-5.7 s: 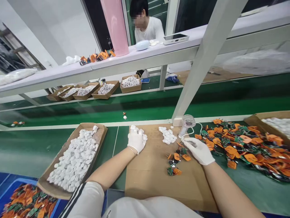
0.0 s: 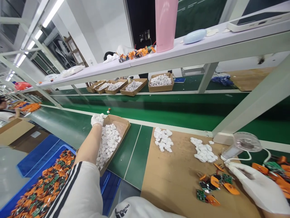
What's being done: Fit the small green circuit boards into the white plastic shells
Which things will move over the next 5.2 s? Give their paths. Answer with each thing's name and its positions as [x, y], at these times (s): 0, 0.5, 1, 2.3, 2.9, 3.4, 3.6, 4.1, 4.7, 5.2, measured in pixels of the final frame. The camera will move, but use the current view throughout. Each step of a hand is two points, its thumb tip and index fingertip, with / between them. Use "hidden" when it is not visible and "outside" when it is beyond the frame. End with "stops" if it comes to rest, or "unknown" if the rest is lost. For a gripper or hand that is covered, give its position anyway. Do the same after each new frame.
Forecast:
handful of white plastic shells: [101, 117] [139, 125] [175, 137] hidden hidden hidden hidden hidden hidden hidden
left hand: [98, 109]/[100, 110] [139, 118]/[137, 123] [188, 147]/[183, 139] [176, 160]/[175, 149] [173, 155]/[173, 155] [176, 155]/[176, 155] [177, 156]/[176, 159] [177, 155]/[175, 151] [178, 163]/[180, 162] [180, 169]/[185, 170]

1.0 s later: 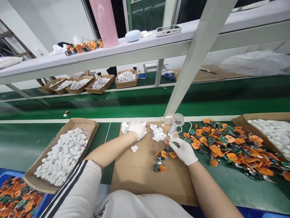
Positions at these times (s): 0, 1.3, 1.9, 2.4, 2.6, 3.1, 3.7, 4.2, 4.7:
left hand: [149, 133]/[146, 127] [140, 147]/[139, 137] [138, 143]/[138, 143] [139, 142]/[140, 142] [140, 142]/[140, 145] [140, 142]/[139, 139] [141, 149]/[142, 147] [142, 153]/[145, 152] [140, 150]/[141, 153]

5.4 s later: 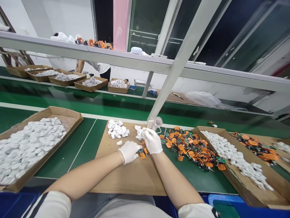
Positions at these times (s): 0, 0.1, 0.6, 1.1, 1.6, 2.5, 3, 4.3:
green circuit board with orange tag: [141, 154] [140, 153] [134, 148] [129, 141] [132, 148] [133, 152] [134, 154] [132, 156]
left hand: [137, 156]/[140, 149] [136, 154]/[140, 148] [131, 146]/[132, 145] [132, 146]/[132, 139] [132, 147]/[133, 142] [133, 150]/[135, 146] [135, 152]/[135, 147] [136, 155]/[134, 154]
right hand: [145, 130]/[146, 129] [142, 134]/[144, 133] [139, 144]/[137, 140] [136, 149]/[135, 145] [137, 146]/[138, 140] [135, 148]/[137, 147] [135, 147]/[135, 144] [133, 153]/[131, 146]

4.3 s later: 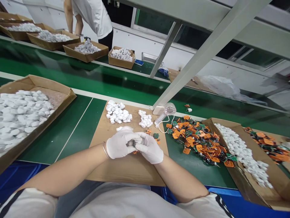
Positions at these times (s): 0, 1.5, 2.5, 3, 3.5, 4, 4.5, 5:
green circuit board with orange tag: [135, 148] [140, 147] [144, 155] [144, 166] [142, 163] [138, 153] [140, 154] [145, 155]
white plastic shell: [131, 143] hidden [139, 146] [138, 158] [136, 155] [137, 147] stops
left hand: [139, 145]/[137, 145] [140, 149]/[141, 150] [141, 150]/[145, 145] [145, 153]/[141, 152] [142, 152]/[143, 144] [139, 146]/[150, 140] [142, 152]/[152, 135] [144, 152]/[150, 137]
right hand: [136, 146]/[133, 135] [132, 154]/[138, 151] [147, 144]/[140, 147] [140, 157]/[139, 160] [140, 158]/[137, 155] [140, 154]/[139, 139] [141, 150]/[138, 141] [144, 145]/[140, 148]

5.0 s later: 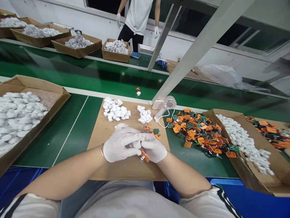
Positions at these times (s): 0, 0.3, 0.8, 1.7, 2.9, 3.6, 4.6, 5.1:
green circuit board with orange tag: [144, 154] hidden hidden [142, 146] [140, 157] [137, 123] [104, 82] [104, 82]
white plastic shell: [136, 144] [133, 144] [133, 146] [136, 147] [135, 149] [133, 119] [100, 83] [100, 83]
left hand: [143, 150]/[149, 134] [144, 152]/[141, 138] [135, 153]/[141, 141] [138, 146]/[141, 143] [140, 147]/[142, 132] [132, 118]/[134, 117] [117, 102]/[115, 98] [116, 105]/[118, 104]
right hand: [143, 143]/[140, 146] [138, 148]/[136, 146] [137, 153]/[136, 150] [130, 151]/[141, 151] [141, 142]/[138, 150] [154, 119]/[154, 115] [157, 120]/[159, 118] [157, 121]/[157, 118]

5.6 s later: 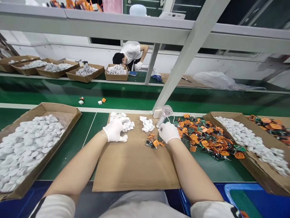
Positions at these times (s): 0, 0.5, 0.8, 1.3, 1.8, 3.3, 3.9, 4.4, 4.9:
white plastic shell: [125, 137] [137, 134] [142, 134] [138, 136] hidden hidden [135, 136] stops
green circuit board with orange tag: hidden hidden hidden [151, 143] [152, 144] [133, 144] [137, 148] stops
left hand: [126, 138]/[124, 133] [134, 135]/[135, 135] [139, 133]/[139, 135] [136, 135]/[136, 137] [151, 147]/[146, 142] [135, 146]/[136, 139] [137, 148]/[138, 141] stops
right hand: [160, 130]/[161, 129] [144, 137]/[145, 134] [143, 141]/[142, 132] [153, 126]/[153, 123] [151, 127]/[154, 125] [144, 141]/[144, 136] [140, 149]/[141, 142] [140, 147]/[140, 143] [141, 145]/[142, 142]

